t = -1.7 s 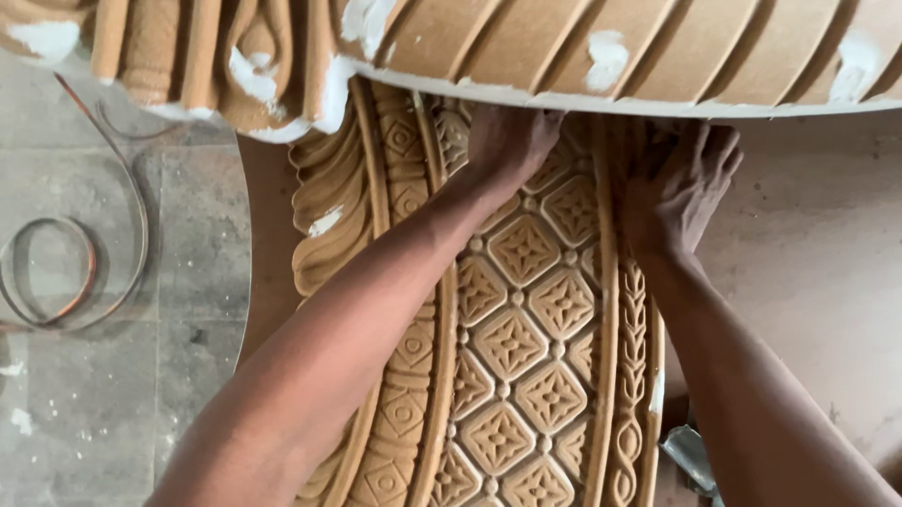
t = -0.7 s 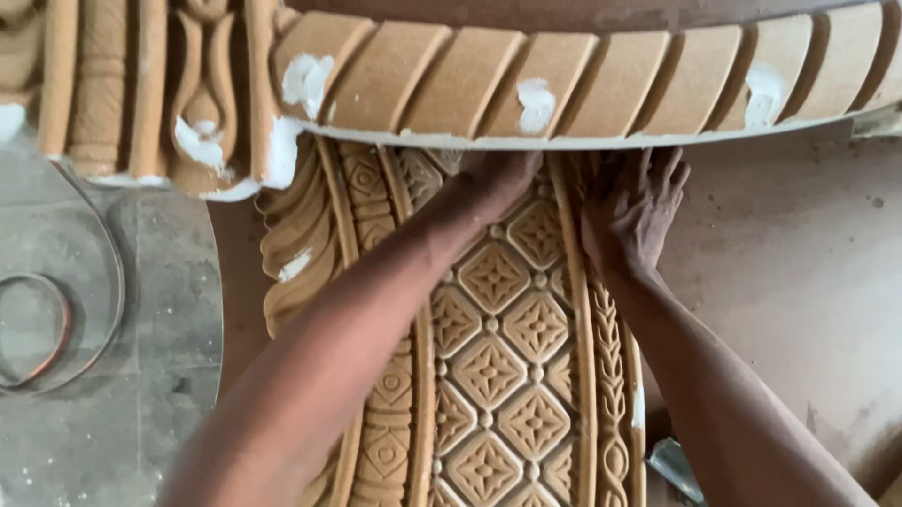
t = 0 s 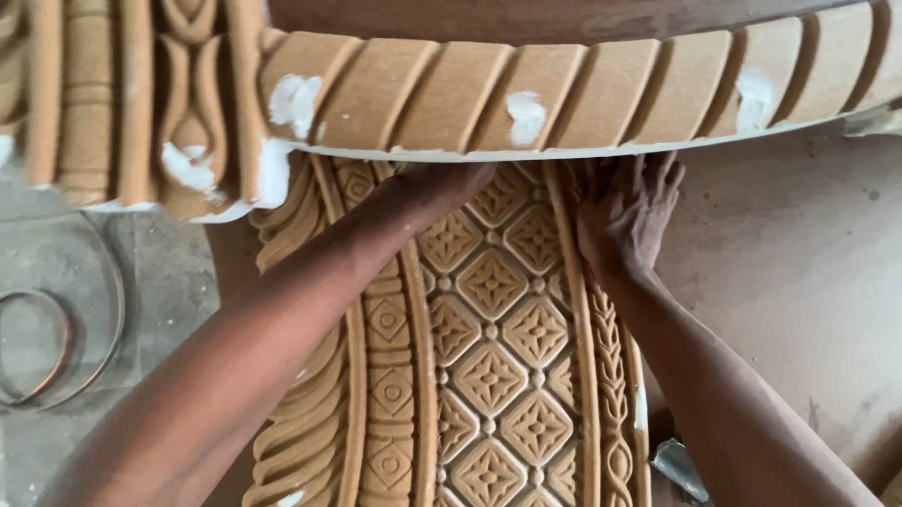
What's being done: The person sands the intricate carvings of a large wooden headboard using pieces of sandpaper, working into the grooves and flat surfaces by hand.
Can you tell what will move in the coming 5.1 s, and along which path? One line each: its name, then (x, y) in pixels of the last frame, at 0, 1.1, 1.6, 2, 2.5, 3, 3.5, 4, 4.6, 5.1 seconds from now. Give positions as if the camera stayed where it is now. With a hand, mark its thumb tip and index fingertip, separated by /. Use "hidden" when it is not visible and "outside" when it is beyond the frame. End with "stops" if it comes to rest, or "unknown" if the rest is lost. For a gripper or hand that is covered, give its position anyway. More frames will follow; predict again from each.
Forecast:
small folded dark gray sandpaper: hidden hidden hidden hidden (521, 242) (496, 313) (609, 187) hidden hidden hidden
left hand: (452, 142)/(480, 104) (482, 120)/(493, 107) (481, 120)/(523, 153) (502, 152)/(504, 134) (518, 223)/(515, 221) (507, 297)/(506, 285) (459, 198)/(458, 164) (451, 212)/(463, 162) (457, 220)/(469, 171) (458, 204)/(465, 164)
right hand: (609, 167)/(636, 131) (598, 160)/(643, 113) (608, 162)/(637, 122) (609, 161)/(642, 124) (599, 169)/(623, 128) (523, 272)/(483, 259) (586, 172)/(606, 162) (576, 164)/(615, 125) (562, 152)/(602, 120) (559, 151)/(600, 118)

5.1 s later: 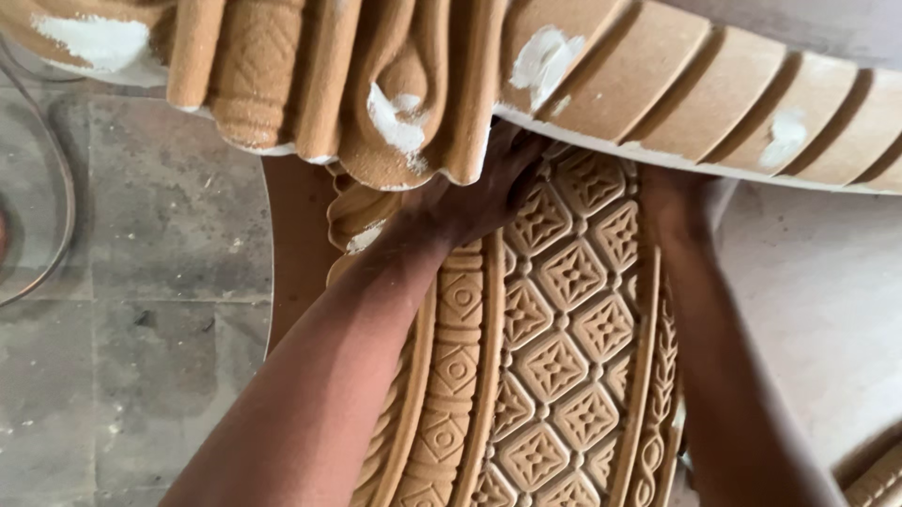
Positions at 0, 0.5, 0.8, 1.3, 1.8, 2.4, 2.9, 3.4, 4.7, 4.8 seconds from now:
small folded dark gray sandpaper: hidden hidden hidden hidden hidden (666, 174) (662, 189) (643, 170) (659, 168) (681, 176)
left hand: (536, 179)/(550, 136) (528, 193)/(545, 142) (540, 181)/(533, 158) (536, 176)/(543, 137) (537, 177)/(539, 141) (536, 187)/(557, 135) (528, 179)/(551, 140) (517, 177)/(547, 143) (525, 187)/(543, 138) (520, 195)/(543, 141)
right hand: (654, 141)/(703, 113) (648, 143)/(698, 116) (647, 144)/(699, 116) (643, 148)/(695, 120) (638, 153)/(688, 127) (619, 156)/(677, 120) (627, 174)/(644, 154) (617, 159)/(682, 116) (626, 166)/(657, 134) (634, 167)/(660, 139)

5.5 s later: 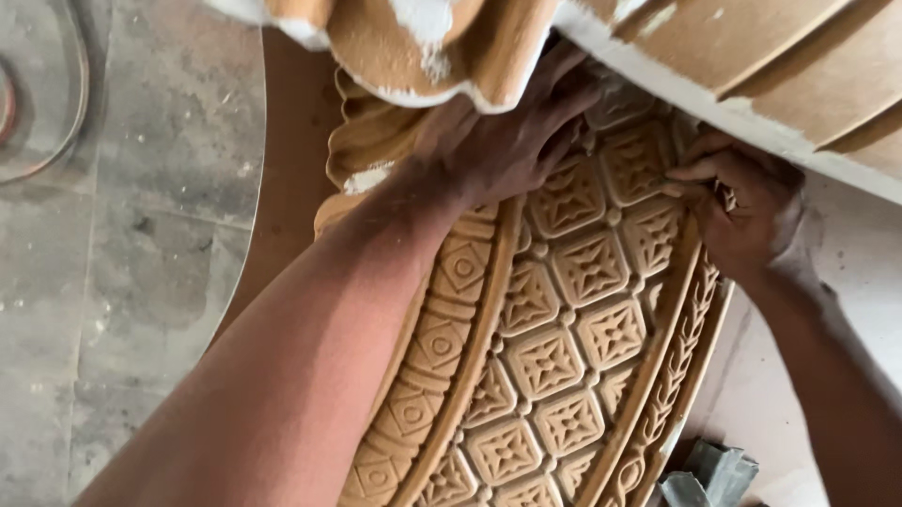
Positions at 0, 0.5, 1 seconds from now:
left hand: (564, 158)/(610, 85) (573, 140)/(604, 83) (574, 141)/(598, 90)
right hand: (658, 182)/(673, 179) (661, 189)/(673, 182) (659, 189)/(665, 162)

